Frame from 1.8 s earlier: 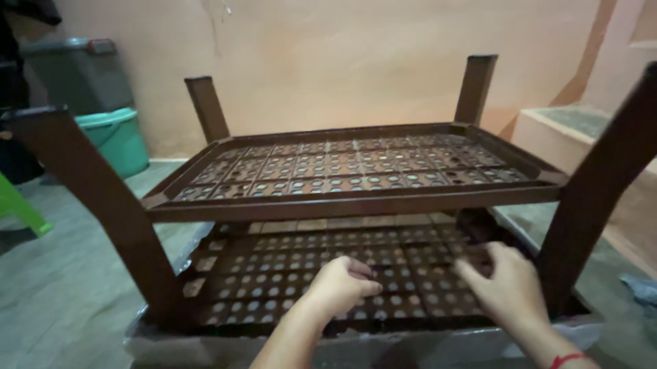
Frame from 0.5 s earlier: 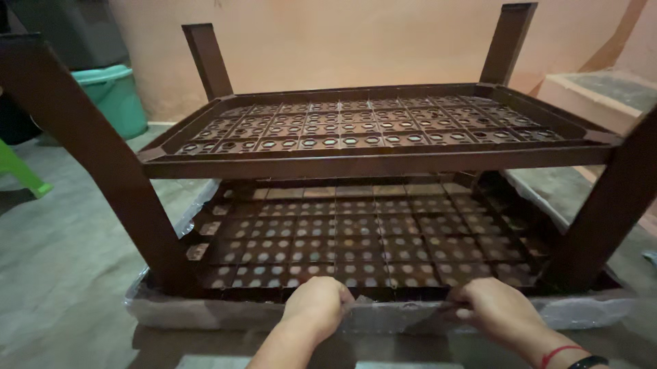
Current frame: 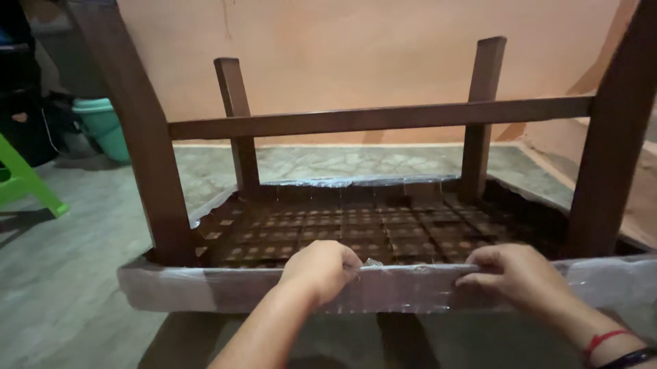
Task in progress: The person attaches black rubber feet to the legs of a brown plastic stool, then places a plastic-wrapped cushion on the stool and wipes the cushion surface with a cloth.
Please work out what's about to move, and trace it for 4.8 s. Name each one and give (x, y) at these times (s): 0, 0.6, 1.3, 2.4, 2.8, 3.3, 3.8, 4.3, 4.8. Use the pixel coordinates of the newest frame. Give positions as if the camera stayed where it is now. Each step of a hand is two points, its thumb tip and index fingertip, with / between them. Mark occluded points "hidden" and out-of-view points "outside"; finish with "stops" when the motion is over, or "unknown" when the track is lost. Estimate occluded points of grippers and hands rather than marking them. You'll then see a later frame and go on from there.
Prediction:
brown plastic stool with plastic-wrapped top: (370, 220) (373, 184) (374, 134) (397, 124) (390, 131) (370, 136) stops
left hand: (354, 278)/(358, 268) (377, 173)/(375, 161) outside outside outside (591, 10)/outside outside outside outside
right hand: (459, 282)/(472, 277) (530, 177)/(542, 177) outside outside (515, 9)/outside (623, 0)/outside outside outside outside

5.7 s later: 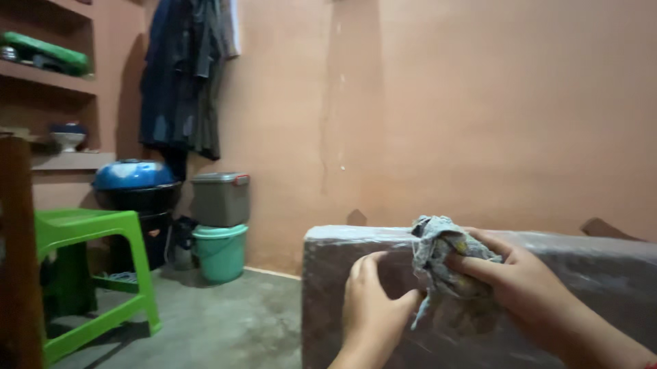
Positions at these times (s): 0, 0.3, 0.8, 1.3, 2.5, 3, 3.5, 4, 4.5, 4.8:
gray patterned cloth: (452, 266) (384, 231) (326, 216) (311, 224) (346, 225) (340, 227) (410, 232) (417, 230) (439, 235) (483, 236)
left hand: (414, 293)/(381, 252) (362, 289)/(322, 248) (340, 284)/(316, 238) (325, 286)/(313, 241) (326, 282)/(320, 239) (325, 285)/(319, 241) (324, 284)/(319, 243) (414, 286)/(404, 242) (412, 290)/(411, 245) (410, 289)/(418, 244)
right hand: (457, 253)/(444, 239) (406, 236)/(402, 212) (347, 224)/(341, 206) (322, 225)/(325, 224) (359, 227)/(364, 227) (348, 232)/(352, 229) (425, 235)/(427, 232) (430, 240)/(428, 235) (443, 240)/(443, 235) (494, 244)/(492, 238)

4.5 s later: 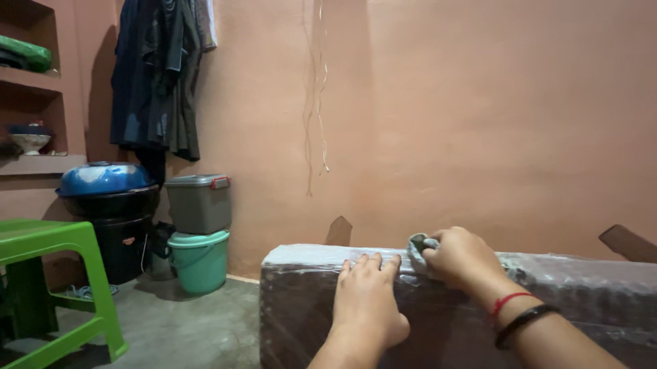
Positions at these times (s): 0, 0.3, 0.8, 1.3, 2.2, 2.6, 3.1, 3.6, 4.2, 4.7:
gray patterned cloth: (423, 253) (480, 253) (535, 254) (432, 260) outside outside outside outside outside outside
left hand: (393, 316)/(392, 258) (390, 315)/(400, 257) (406, 319)/(406, 257) (410, 325)/(409, 261) outside/(652, 287) outside outside outside outside outside
right hand: (429, 251)/(430, 244) (490, 254)/(487, 246) (546, 254)/(544, 248) (437, 257)/(436, 252) outside outside outside outside outside outside

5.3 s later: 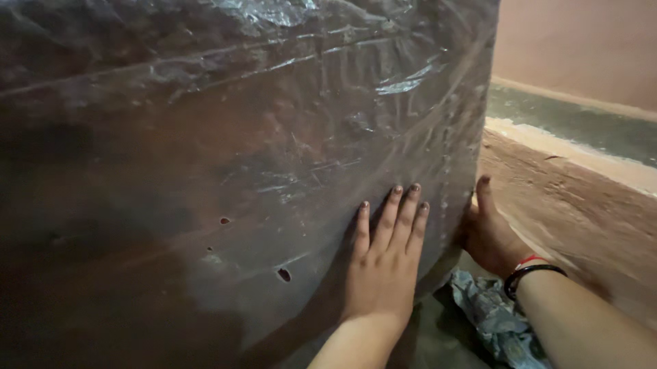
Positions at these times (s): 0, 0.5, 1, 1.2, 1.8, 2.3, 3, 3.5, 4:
brown plastic stool with plastic-wrapped top: (226, 179) (231, 190) (226, 191) (218, 190) (136, 190) (122, 158) (131, 153) (145, 121) (155, 94)
left hand: (411, 254)/(421, 203) (402, 252)/(420, 201) (403, 245)/(432, 193) (400, 241)/(432, 186) (396, 269)/(383, 148) (313, 247)/(257, 100) (288, 233)/(242, 76) (283, 114)/outside (264, 77)/outside
right hand: (485, 179)/(437, 196) (491, 175)/(440, 192) (482, 188)/(448, 191) (478, 190)/(450, 196) (452, 180)/(467, 160) (383, 161)/(378, 207) (355, 143)/(347, 159) (337, 82)/(315, 130) (371, 56)/(318, 93)

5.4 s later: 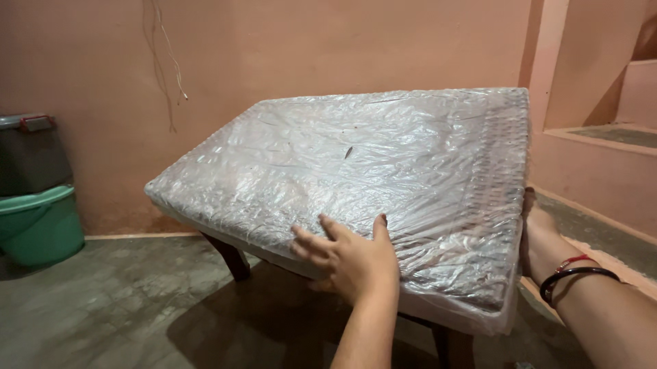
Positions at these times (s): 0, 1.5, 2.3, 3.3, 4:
brown plastic stool with plastic-wrapped top: (349, 190) (332, 188) (305, 195) (303, 197) (312, 197)
left hand: (383, 219)/(316, 218) (374, 232)/(348, 278) (374, 244)/(365, 289) (380, 227)/(325, 301) (384, 218)/(327, 286)
right hand: (531, 187)/(500, 205) (468, 211)/(476, 210) (470, 211)/(457, 231) (477, 194)/(463, 208) (485, 190)/(470, 206)

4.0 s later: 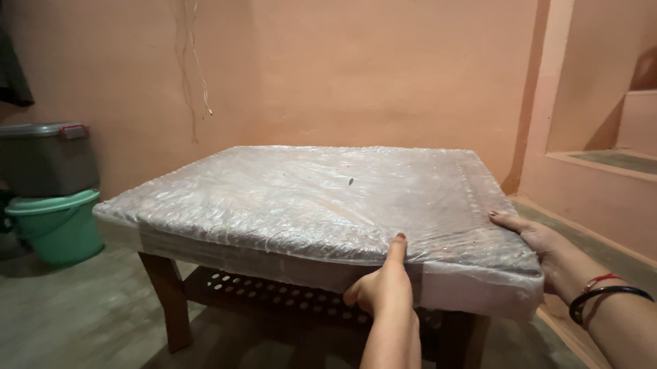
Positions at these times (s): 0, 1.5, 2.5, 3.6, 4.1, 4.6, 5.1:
brown plastic stool with plastic-wrapped top: (334, 215) (340, 214) (338, 233) (347, 227) stops
gray patterned cloth: hidden hidden hidden outside outside (488, 346) (284, 239)
left hand: (403, 238)/(349, 297) (283, 232)/(304, 249) (379, 265)/(383, 270) outside outside (479, 347)/(469, 315) (294, 249)/(285, 216)
right hand: (494, 215)/(480, 229) (343, 238)/(361, 210) (434, 272)/(428, 217) outside outside (500, 303)/(486, 305) (323, 224)/(312, 201)

